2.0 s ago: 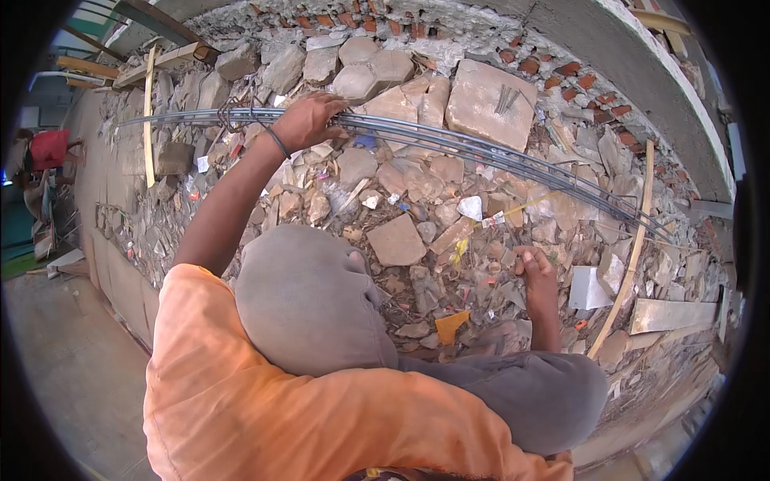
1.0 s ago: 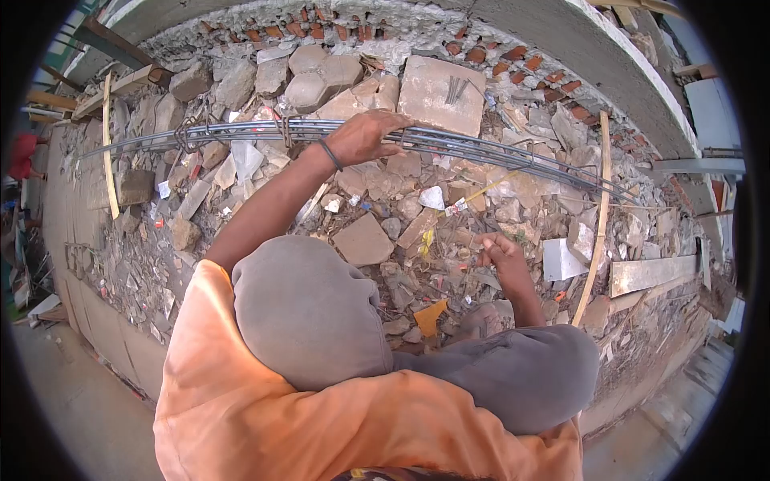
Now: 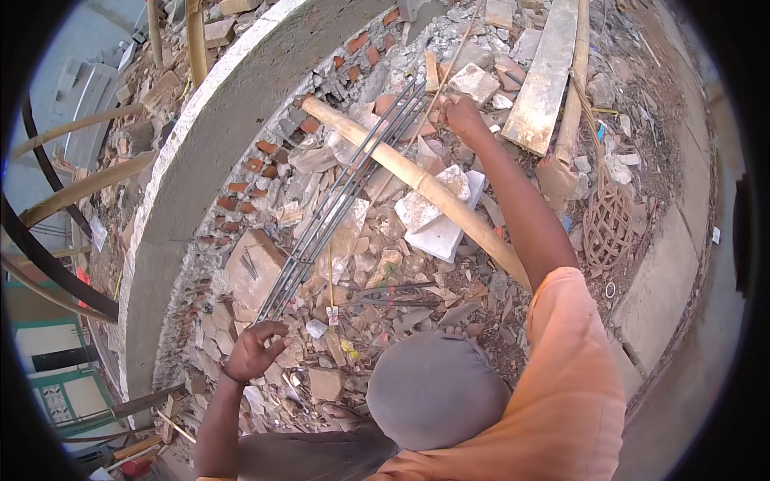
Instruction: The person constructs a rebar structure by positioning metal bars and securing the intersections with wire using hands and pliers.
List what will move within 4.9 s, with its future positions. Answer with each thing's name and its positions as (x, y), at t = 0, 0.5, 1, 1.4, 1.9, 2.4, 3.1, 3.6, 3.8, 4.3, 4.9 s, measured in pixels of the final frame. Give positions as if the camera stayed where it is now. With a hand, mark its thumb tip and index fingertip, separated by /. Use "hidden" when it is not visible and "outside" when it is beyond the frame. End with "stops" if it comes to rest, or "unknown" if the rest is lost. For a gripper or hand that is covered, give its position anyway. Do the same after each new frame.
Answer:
bundle of long steel rebars: (284, 289) (301, 263) (303, 264) (301, 267) (274, 313) (274, 313) (277, 318) (276, 319) (273, 323) (276, 313) (277, 316)
left hand: (287, 343)/(283, 333) (315, 251)/(325, 248) (308, 254)/(317, 249) (311, 253)/(318, 249) (347, 250)/(358, 253) (185, 338)/(184, 324) (261, 343)/(267, 340) (264, 336)/(267, 332) (261, 336)/(265, 332) (263, 331)/(265, 327) (264, 330)/(266, 322)
right hand: (439, 98)/(436, 104) (422, 100)/(418, 103) (421, 97)/(419, 100) (418, 96)/(416, 99) (399, 133)/(392, 139) (146, 328)/(167, 303) (275, 321)/(279, 312) (272, 310)/(277, 306) (275, 316)/(283, 312) (272, 312)/(279, 315) (276, 318)/(283, 320)

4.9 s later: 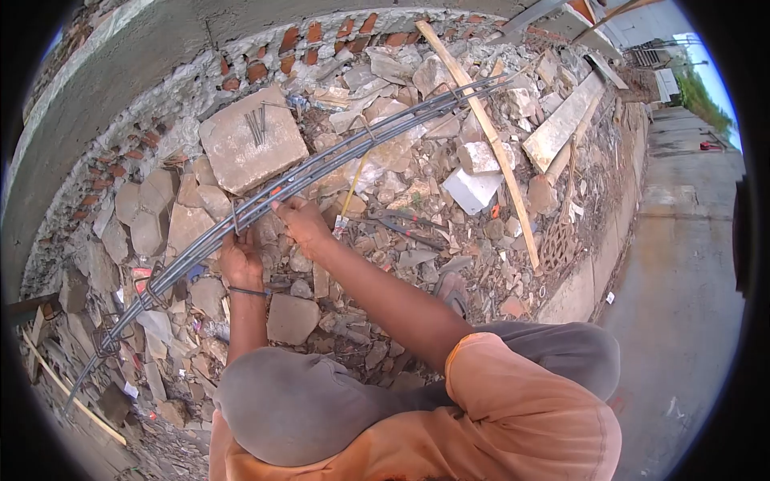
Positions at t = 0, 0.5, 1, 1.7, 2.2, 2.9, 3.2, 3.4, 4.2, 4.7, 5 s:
bundle of long steel rebars: (247, 213) (251, 200) (242, 201) (372, 156) (362, 162) (370, 140) (357, 144) (357, 141) (247, 205) (247, 205) (261, 203)
mortar-covered brick chunk: (431, 77) (431, 77) (431, 77) (439, 75) (436, 74) (434, 68) (420, 61) (425, 61) stops
left hand: (225, 225)/(229, 216) (223, 227)/(227, 220) (235, 235)/(253, 238) (438, 65)/(427, 76) (434, 61)/(426, 65) (427, 52)/(417, 49) (410, 39)/(399, 42) (418, 45)/(405, 42) (401, 91)/(386, 78) (265, 262)/(273, 264) (223, 242)/(229, 238)
right hand: (272, 207)/(275, 214) (523, 162)/(513, 160) (486, 100)/(485, 106) (486, 90)/(479, 92) (487, 112)/(476, 114) (490, 113)/(476, 113) (489, 111)/(474, 113) (489, 111)/(477, 115) (534, 121)/(525, 117) (383, 192)/(384, 196) (291, 203)/(291, 201)

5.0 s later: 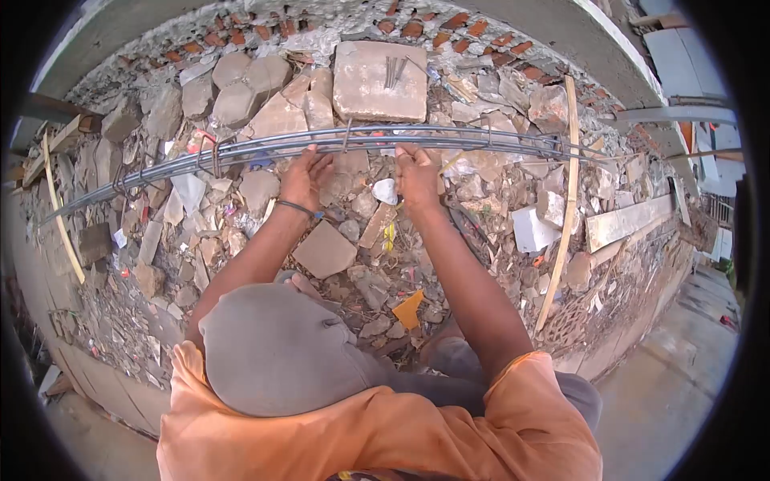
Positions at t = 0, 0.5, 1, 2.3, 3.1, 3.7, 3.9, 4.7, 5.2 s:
thin tie wire: hidden hidden hidden (356, 180) (367, 147) hidden hidden hidden hidden
left hand: (311, 148)/(316, 149) (317, 148)/(318, 143) (318, 147)/(318, 144) (350, 179)/(350, 182) (345, 154)/(344, 146) (355, 161)/(337, 111) (353, 166)/(342, 115) (355, 167)/(353, 125) (349, 161)/(363, 108)
right hand: (394, 150)/(393, 148) (398, 139)/(398, 140) (400, 143)/(400, 141) (363, 181)/(361, 183) (386, 139)/(386, 143) (444, 168)/(481, 149) (430, 156)/(483, 132) (399, 153)/(491, 137) (390, 149)/(481, 131)

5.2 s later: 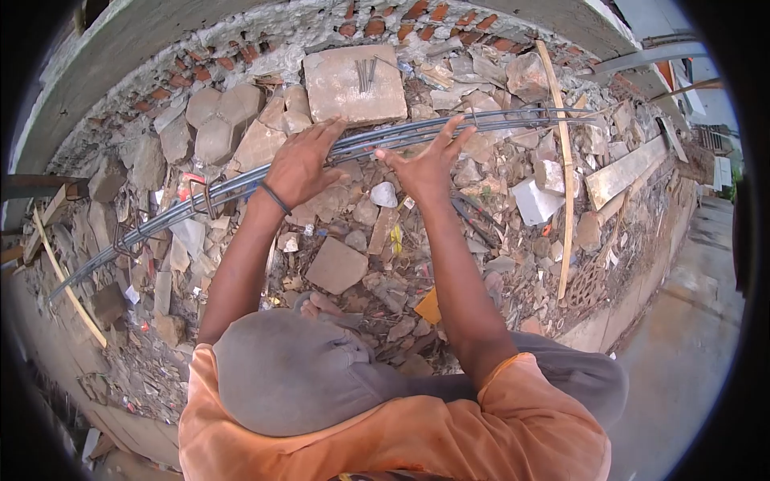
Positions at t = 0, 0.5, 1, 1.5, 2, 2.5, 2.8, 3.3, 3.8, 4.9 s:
bundle of long steel rebars: (346, 148) (346, 145) (363, 143) (363, 142) (345, 146) stops
thin tie wire: hidden hidden hidden (406, 203) (397, 212) (353, 200) (350, 186) (254, 88) outside (450, 3)
left hand: (340, 175)/(342, 120) (337, 162)/(341, 119) (358, 157)/(363, 117) (355, 158)/(361, 113) (394, 216)/(391, 208) (335, 197)/(346, 202) (340, 194)/(329, 189) (227, 62)/(214, 79) unknown
right hand: (379, 154)/(465, 117) (378, 150)/(465, 114) (378, 150)/(463, 115) (415, 211)/(419, 200) (401, 218)/(404, 220) (373, 196)/(361, 183) (362, 188)/(353, 182) (277, 101)/(272, 87) outside (485, 24)/(464, 20)

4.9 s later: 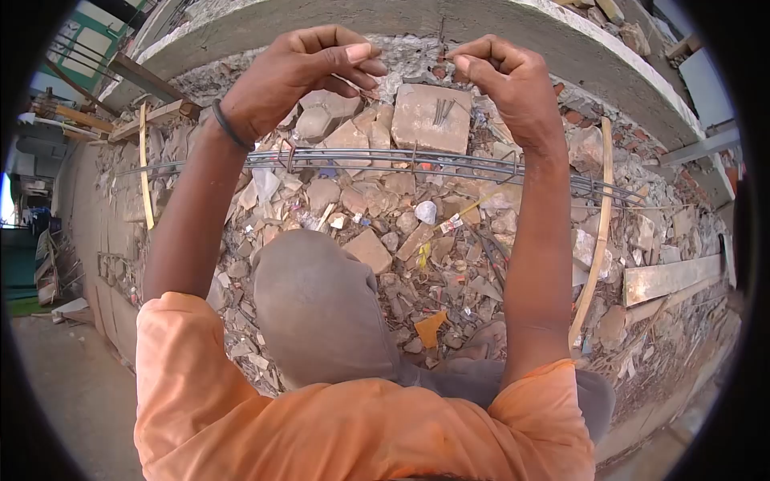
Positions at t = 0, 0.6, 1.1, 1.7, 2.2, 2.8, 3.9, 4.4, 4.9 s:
thin tie wire: (442, 51) (423, 163) (417, 161) (419, 159) (422, 164) (409, 161) (413, 165) (410, 163) (406, 166)
left hand: (362, 49)/(370, 58) (419, 183)/(420, 182) (414, 177)/(423, 177) (415, 174)/(422, 175) (413, 177)/(414, 181) (402, 173)/(399, 170) (406, 156)/(400, 152) (403, 155)/(396, 155) (392, 162)/(397, 156)
right hand: (460, 63)/(456, 62) (435, 152)/(439, 150) (426, 155)/(426, 153) (427, 151)/(428, 149) (430, 148)/(437, 146) (422, 153)/(428, 153) (415, 180)/(422, 169) (407, 173)/(424, 168) (410, 171)/(420, 173)

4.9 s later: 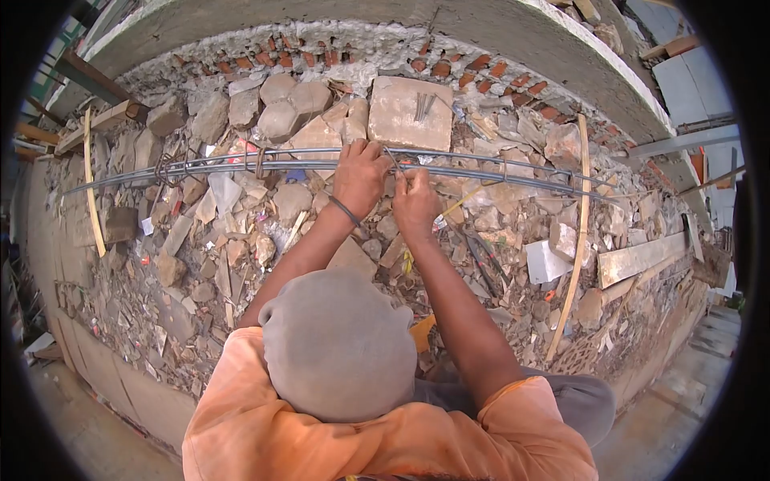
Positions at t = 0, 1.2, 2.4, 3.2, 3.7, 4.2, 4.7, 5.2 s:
bundle of long steel rebars: (392, 161) (394, 162) (416, 171) (417, 165) (421, 163) (374, 154) (433, 164) (435, 163)
thin tie wire: (397, 170) (399, 172) (404, 170) (401, 179) (399, 176) (392, 154) (403, 150) (409, 169)
right hand: (400, 174)/(411, 175) (399, 177)/(407, 176) (409, 176)/(404, 170) (395, 189)/(400, 180) (400, 188)/(405, 182) (401, 168)/(403, 161) (412, 160)/(409, 160) (408, 179)/(410, 175)

